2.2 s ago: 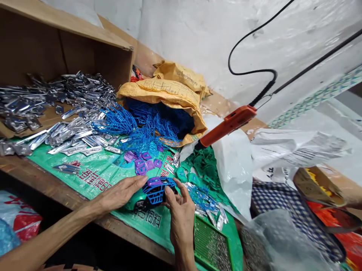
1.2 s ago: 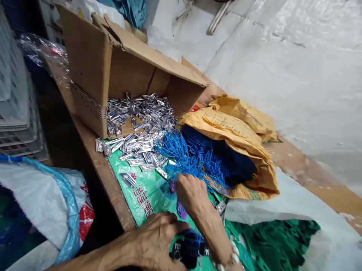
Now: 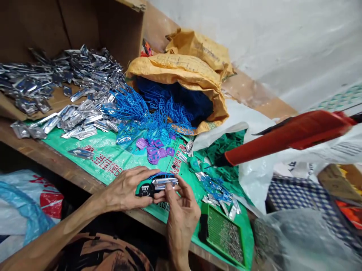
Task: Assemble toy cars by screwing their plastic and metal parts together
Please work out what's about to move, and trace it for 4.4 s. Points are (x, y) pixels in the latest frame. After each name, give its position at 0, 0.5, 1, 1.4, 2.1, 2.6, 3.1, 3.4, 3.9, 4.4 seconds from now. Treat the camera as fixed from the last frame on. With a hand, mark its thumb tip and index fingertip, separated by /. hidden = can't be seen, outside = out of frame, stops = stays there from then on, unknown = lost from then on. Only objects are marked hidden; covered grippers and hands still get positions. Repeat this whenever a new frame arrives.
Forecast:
toy car with blue cage and purple roof: (157, 187) (155, 187) (157, 187) (160, 186) (158, 183) (177, 201) (181, 207) (175, 205) stops
silver side trim piece: (165, 182) (162, 182) (159, 182) (162, 184) (161, 181) (179, 198) (182, 205) (177, 202) stops
orange electric screwdriver: (286, 137) (286, 137) (286, 137) (286, 137) (286, 137) (289, 128) outside outside outside outside
left hand: (147, 193)/(161, 172) (149, 195)/(161, 172) (157, 188)/(162, 174) (159, 186)/(166, 175) (158, 184)/(164, 177) (176, 201)/(182, 195) (179, 210)/(186, 200) (174, 207)/(177, 197) (177, 207)/(176, 197) (179, 208)/(175, 197)
right hand: (169, 182)/(174, 175) (166, 182)/(169, 175) (164, 185)/(163, 180) (182, 185)/(181, 175) (178, 189)/(178, 176) (261, 122)/(285, 118) (308, 199)/(318, 196) (321, 220)/(311, 217) (296, 217)/(295, 205) (284, 208)/(293, 207)

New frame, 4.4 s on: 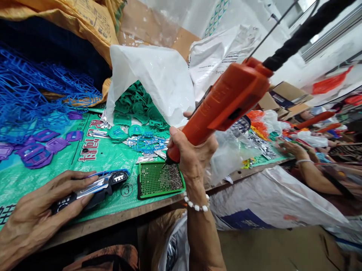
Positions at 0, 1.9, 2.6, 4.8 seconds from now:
orange electric screwdriver: (218, 109) (124, 64) (123, 89) (218, 116)
left hand: (89, 195)/(94, 183) (92, 187)/(105, 177) (94, 187)/(106, 177) (91, 189)/(98, 179)
right hand: (171, 125)/(183, 120) (39, 101)/(68, 79) (48, 109)/(81, 105) (172, 129)/(182, 127)

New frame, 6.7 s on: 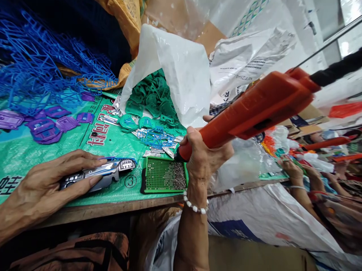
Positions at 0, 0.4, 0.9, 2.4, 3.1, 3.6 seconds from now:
toy car with blue cage and purple roof: (98, 175) (101, 176) (105, 173) (107, 173) outside outside
silver side trim piece: (102, 171) (104, 171) (107, 170) (108, 169) outside outside
orange electric screwdriver: (246, 114) (263, 104) hidden hidden hidden hidden
left hand: (95, 176)/(103, 165) (97, 175)/(108, 164) (102, 173)/(113, 163) (103, 174)/(114, 163) outside/(1, 134) outside
right hand: (190, 125)/(196, 125) (197, 114)/(213, 108) unknown

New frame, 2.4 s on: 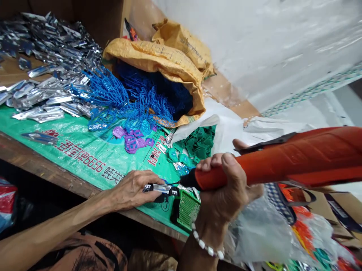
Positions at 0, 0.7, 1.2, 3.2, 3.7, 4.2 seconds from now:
toy car with blue cage and purple roof: (160, 190) (130, 153) (119, 140) outside hidden hidden
silver side trim piece: (161, 188) (131, 150) (116, 133) hidden hidden hidden
orange electric screwdriver: (277, 162) (246, 120) stops
left hand: (159, 190)/(165, 185) (130, 155)/(134, 147) (112, 137)/(112, 132) outside (84, 137)/(91, 133) (127, 116)/(127, 114)
right hand: (222, 152)/(238, 142) (140, 159)/(133, 165) (128, 144)/(123, 148) unknown

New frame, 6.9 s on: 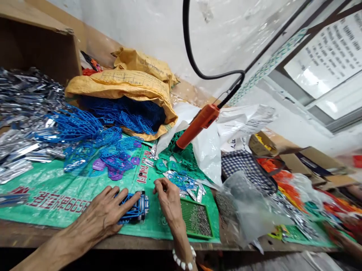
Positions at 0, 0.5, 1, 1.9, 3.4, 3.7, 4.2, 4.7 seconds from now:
black toy car body: (129, 208) (134, 207) (134, 207) (137, 208) (127, 223) (127, 228) (129, 228) (131, 235)
blue plastic cage frame: (130, 206) (134, 206) (134, 206) (135, 206) (113, 225) (114, 228) (116, 230) (117, 240)
green plastic car hood: hidden hidden hidden (147, 203) (148, 188) (147, 190) (148, 191) (145, 198)
left hand: (115, 213)/(141, 192) (133, 218)/(141, 196) (134, 217)/(140, 197) (135, 217)/(151, 198) (132, 207)/(139, 200) (129, 210)/(137, 218) (132, 212)/(139, 219) (135, 220)/(137, 222)
right hand: (158, 179)/(153, 187) (172, 170)/(171, 173) (170, 161)/(171, 160) (154, 195)/(155, 198) (151, 195)/(154, 177) (148, 197)/(147, 186) (149, 198)/(153, 182) (154, 192)/(145, 190)

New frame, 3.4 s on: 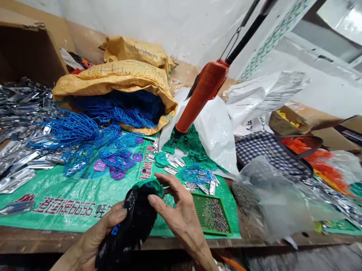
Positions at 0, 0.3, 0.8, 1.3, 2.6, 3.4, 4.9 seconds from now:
black toy car body: (128, 226) (130, 230) (132, 231) (132, 239) (133, 244) (140, 204) (148, 206)
blue plastic cage frame: (115, 228) (117, 231) (119, 232) (119, 243) (121, 241) (139, 204) (146, 205)
green plastic car hood: (149, 186) (150, 188) (150, 189) (147, 197) (149, 202) (151, 202) (158, 205)
left hand: (132, 208)/(143, 199) (130, 211)/(142, 217) (134, 213)/(144, 219) (137, 222)/(142, 222) (140, 221)/(150, 233) (137, 210)/(155, 193) (151, 221)/(153, 199)
right hand: (151, 194)/(153, 175) (149, 196)/(149, 184) (150, 198)/(154, 180) (154, 191)/(146, 188) (155, 207)/(150, 190) (156, 196)/(155, 188) (137, 175)/(132, 176)

